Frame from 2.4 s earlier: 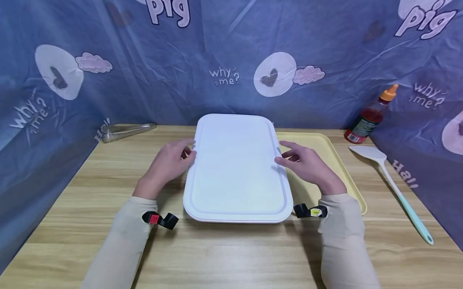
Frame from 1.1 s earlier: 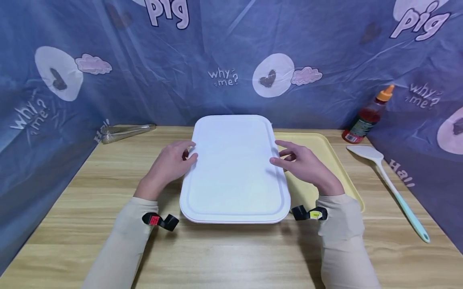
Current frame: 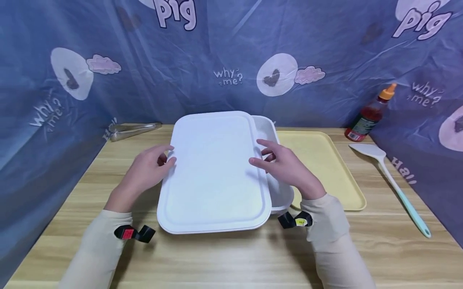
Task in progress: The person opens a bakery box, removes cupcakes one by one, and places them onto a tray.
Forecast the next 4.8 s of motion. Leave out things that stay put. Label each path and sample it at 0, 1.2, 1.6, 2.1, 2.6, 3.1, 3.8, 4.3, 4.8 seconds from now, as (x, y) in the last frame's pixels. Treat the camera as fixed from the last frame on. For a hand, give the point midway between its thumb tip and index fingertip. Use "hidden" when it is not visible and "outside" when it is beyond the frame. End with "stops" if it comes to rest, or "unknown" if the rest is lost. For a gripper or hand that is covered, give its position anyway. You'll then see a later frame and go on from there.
white rectangular box lid: (214, 169) (154, 190) (129, 199) (119, 206) (117, 210) (125, 204) (133, 198) (138, 195) (139, 194)
left hand: (176, 153) (109, 177) (85, 187) (73, 195) (74, 200) (87, 197) (101, 194) (107, 190) (105, 185)
right hand: (258, 150) (197, 162) (175, 172) (158, 183) (154, 186) (162, 183) (167, 181) (163, 185) (159, 155)

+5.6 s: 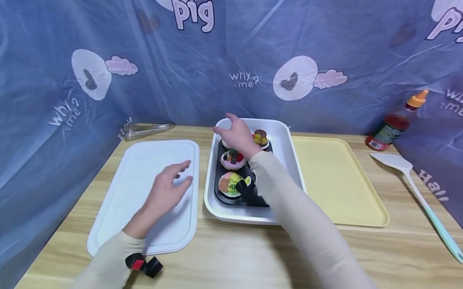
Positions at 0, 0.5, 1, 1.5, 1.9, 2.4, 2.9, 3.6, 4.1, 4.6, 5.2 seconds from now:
cream cupcake with strawberries and blueberries: (232, 141) (232, 141) (230, 138) (231, 138) (231, 139) (230, 139) (231, 138) (231, 134) (238, 129) (248, 126) (264, 126)
left hand: (191, 169) (218, 164) stops
right hand: (224, 120) (231, 129) (233, 132) (235, 136) (236, 136) (235, 138) (234, 137) (233, 132) (239, 126) (249, 120) (268, 120)

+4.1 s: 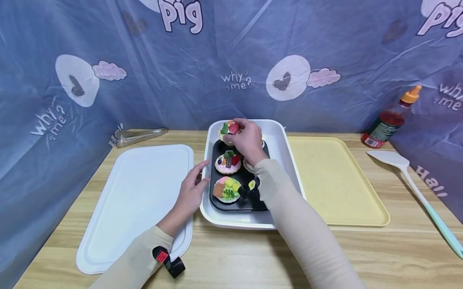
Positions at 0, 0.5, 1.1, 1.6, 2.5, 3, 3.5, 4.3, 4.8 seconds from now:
cream cupcake with strawberries and blueberries: (230, 132) (240, 128) (256, 127) (263, 131) (266, 132) (278, 129) (299, 128) (304, 137) (304, 142)
right hand: (232, 128) (243, 122) (261, 121) (270, 124) (273, 125) (285, 121) (307, 121) (313, 133) (313, 137)

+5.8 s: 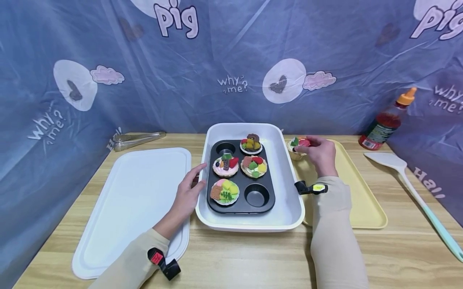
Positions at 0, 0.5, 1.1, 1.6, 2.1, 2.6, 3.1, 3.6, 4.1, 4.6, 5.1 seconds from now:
right hand: (308, 142) (310, 141) (312, 132) (311, 125) (299, 122) (283, 121) (264, 126) (256, 136) (253, 140) stops

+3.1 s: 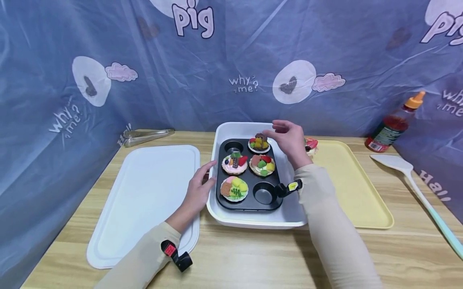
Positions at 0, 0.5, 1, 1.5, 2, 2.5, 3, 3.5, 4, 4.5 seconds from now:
right hand: (274, 126) (265, 135) (262, 140) (260, 141) (260, 142) stops

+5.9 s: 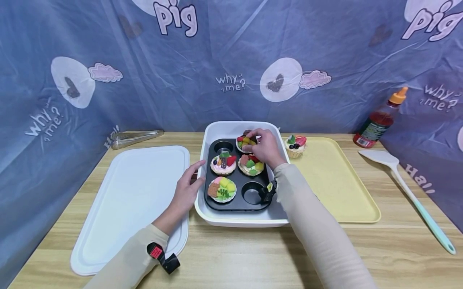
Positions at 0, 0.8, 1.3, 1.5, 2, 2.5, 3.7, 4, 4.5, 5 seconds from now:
brown cupcake with yellow fruit and chocolate cookie: (247, 141) (248, 139) (249, 137) (251, 137) (252, 137) (253, 138) (262, 133) (273, 130) (304, 126) (322, 131)
right hand: (249, 143) (251, 138) (253, 137) (255, 136) (257, 135) (259, 136) (269, 128) (282, 125) (312, 121) (331, 125)

